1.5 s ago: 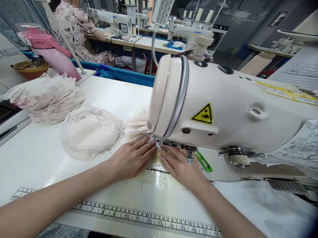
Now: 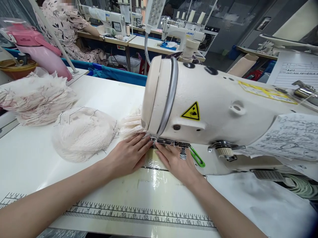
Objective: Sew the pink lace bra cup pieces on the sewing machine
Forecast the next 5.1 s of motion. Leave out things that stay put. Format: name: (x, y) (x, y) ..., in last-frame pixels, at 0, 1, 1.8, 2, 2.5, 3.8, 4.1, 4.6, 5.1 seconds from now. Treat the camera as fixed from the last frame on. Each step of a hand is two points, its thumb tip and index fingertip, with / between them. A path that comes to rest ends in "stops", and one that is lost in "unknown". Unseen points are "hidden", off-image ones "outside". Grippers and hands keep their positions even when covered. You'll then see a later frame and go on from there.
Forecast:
pink lace bra cup piece: (84, 134) (84, 134) (84, 134) (84, 134) (84, 134) (87, 132) (37, 105) (122, 181) (136, 175)
left hand: (147, 154)/(152, 144) (147, 153)/(151, 143) (147, 152)/(151, 143) (147, 152)/(151, 142) (147, 152)/(150, 142) (92, 138)/(94, 142) outside/(11, 88) (130, 144)/(129, 144) (140, 171)/(137, 169)
right hand: (161, 154)/(156, 144) (157, 154)/(154, 145) (156, 153)/(154, 144) (156, 155)/(154, 145) (159, 153)/(156, 149) (164, 148)/(162, 146) (164, 148)/(162, 147) (164, 146)/(161, 143) (151, 163)/(152, 154)

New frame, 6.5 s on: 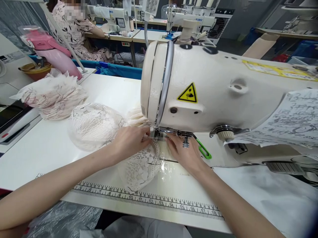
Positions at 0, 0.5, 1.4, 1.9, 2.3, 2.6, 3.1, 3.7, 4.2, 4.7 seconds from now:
pink lace bra cup piece: (140, 165) (143, 162) (143, 160) (143, 160) (143, 160) (143, 160) (142, 157) (143, 156) stops
left hand: (148, 137)/(144, 137) (154, 148)/(153, 148) (155, 150)/(158, 142) (155, 151)/(158, 143) (155, 151)/(159, 143) (155, 150)/(158, 143) (153, 151)/(159, 141) (154, 149)/(158, 139) stops
right hand: (168, 138)/(165, 135) (166, 139)/(164, 131) (165, 140)/(164, 130) (167, 141)/(164, 131) (167, 141)/(164, 130) (167, 145)/(160, 135) (162, 146)/(162, 138) (162, 146)/(161, 134) (162, 144)/(164, 134) (163, 143)/(164, 133)

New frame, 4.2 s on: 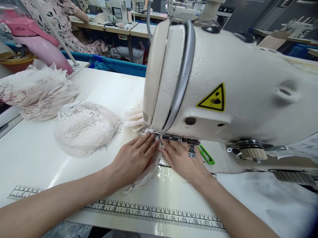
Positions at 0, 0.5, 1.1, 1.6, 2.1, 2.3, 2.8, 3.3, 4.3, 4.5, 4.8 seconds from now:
pink lace bra cup piece: (143, 163) (143, 162) (142, 159) (149, 153) (147, 153) (147, 152) (147, 149) (144, 146) (141, 139) (141, 138) (141, 136)
left hand: (154, 154)/(159, 141) (155, 154)/(159, 141) (135, 194)/(140, 182) (151, 157)/(150, 163) (149, 160)/(152, 162) (148, 164)/(154, 161) (154, 164)/(157, 158) (138, 161)/(151, 155) (142, 153)/(151, 149) (143, 154)/(154, 144) (148, 156)/(157, 143)
right hand: (162, 149)/(165, 137) (163, 148)/(165, 136) (169, 159)/(162, 159) (166, 161)/(161, 161) (165, 161)/(157, 164) (166, 159)/(158, 161) (167, 155)/(162, 154) (161, 159)/(153, 161) (164, 152)/(156, 152) (165, 151)/(158, 152) (168, 149)/(160, 148)

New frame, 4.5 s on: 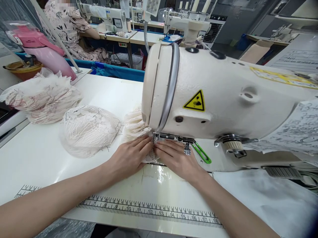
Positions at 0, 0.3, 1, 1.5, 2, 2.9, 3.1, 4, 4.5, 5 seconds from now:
pink lace bra cup piece: (141, 139) (141, 137) (140, 131) (139, 130) (138, 128) stops
left hand: (143, 154)/(153, 145) (147, 156)/(156, 144) (146, 153)/(157, 145) (140, 151)/(152, 145) (142, 153)/(152, 142) (149, 153)/(154, 142) (151, 152)/(156, 142) (143, 148)/(151, 143) (142, 150)/(153, 143) (146, 150)/(153, 142)
right hand: (163, 150)/(157, 151) (166, 149)/(159, 148) (167, 147)/(160, 144) (160, 151)/(153, 152) (159, 152)/(152, 153) (164, 147)/(158, 147) (166, 146)/(161, 144) (160, 150)/(152, 151) (159, 150)/(154, 152) (156, 155)/(154, 150)

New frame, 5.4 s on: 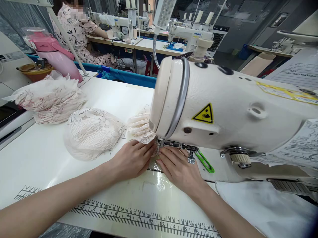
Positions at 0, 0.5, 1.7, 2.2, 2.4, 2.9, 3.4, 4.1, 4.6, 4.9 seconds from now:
pink lace bra cup piece: (142, 130) (141, 130) (141, 130) (142, 130) (141, 130) (141, 127) (145, 122) (142, 118) stops
pink lace bra cup piece: (94, 134) (94, 134) (94, 134) (94, 134) (94, 134) (94, 134) (94, 134) (149, 178) (147, 192) (147, 192)
left hand: (151, 157)/(156, 148) (153, 157)/(157, 148) (150, 154)/(155, 146) (150, 153)/(155, 144) (150, 153)/(154, 143) (152, 152)/(154, 142) (140, 123)/(150, 113) (150, 204)/(156, 199) (150, 162)/(148, 161) (151, 159)/(148, 158)
right hand: (159, 159)/(160, 156) (164, 154)/(164, 151) (159, 158)/(160, 148) (160, 157)/(160, 149) (162, 157)/(161, 147) (165, 155)/(162, 147) (170, 154)/(166, 148) (169, 153)/(165, 145) (162, 164)/(158, 155) (163, 166)/(162, 158)

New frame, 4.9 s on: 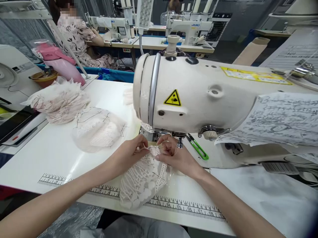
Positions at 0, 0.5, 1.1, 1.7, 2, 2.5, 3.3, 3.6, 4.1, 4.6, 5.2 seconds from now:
pink lace bra cup piece: (144, 176) (146, 164) (144, 154) (143, 154) (144, 154) (141, 146) (148, 139) (148, 138) (147, 137) (148, 138) (145, 132)
left hand: (147, 148)/(144, 148) (151, 147)/(154, 143) (152, 146)/(156, 139) (152, 146)/(156, 139) (152, 145)/(156, 138) (137, 182)/(142, 172) (145, 144)/(146, 150) (145, 145)/(154, 141) (144, 149)/(156, 140) (148, 148)/(156, 139) (142, 148)/(152, 140)
right hand: (158, 154)/(157, 147) (162, 149)/(157, 146) (159, 148)/(156, 143) (159, 149)/(157, 142) (159, 148)/(156, 142) (172, 148)/(157, 147) (161, 148)/(155, 145) (159, 148)/(154, 149) (163, 146)/(155, 150) (163, 144)/(158, 146) (159, 148)/(151, 146)

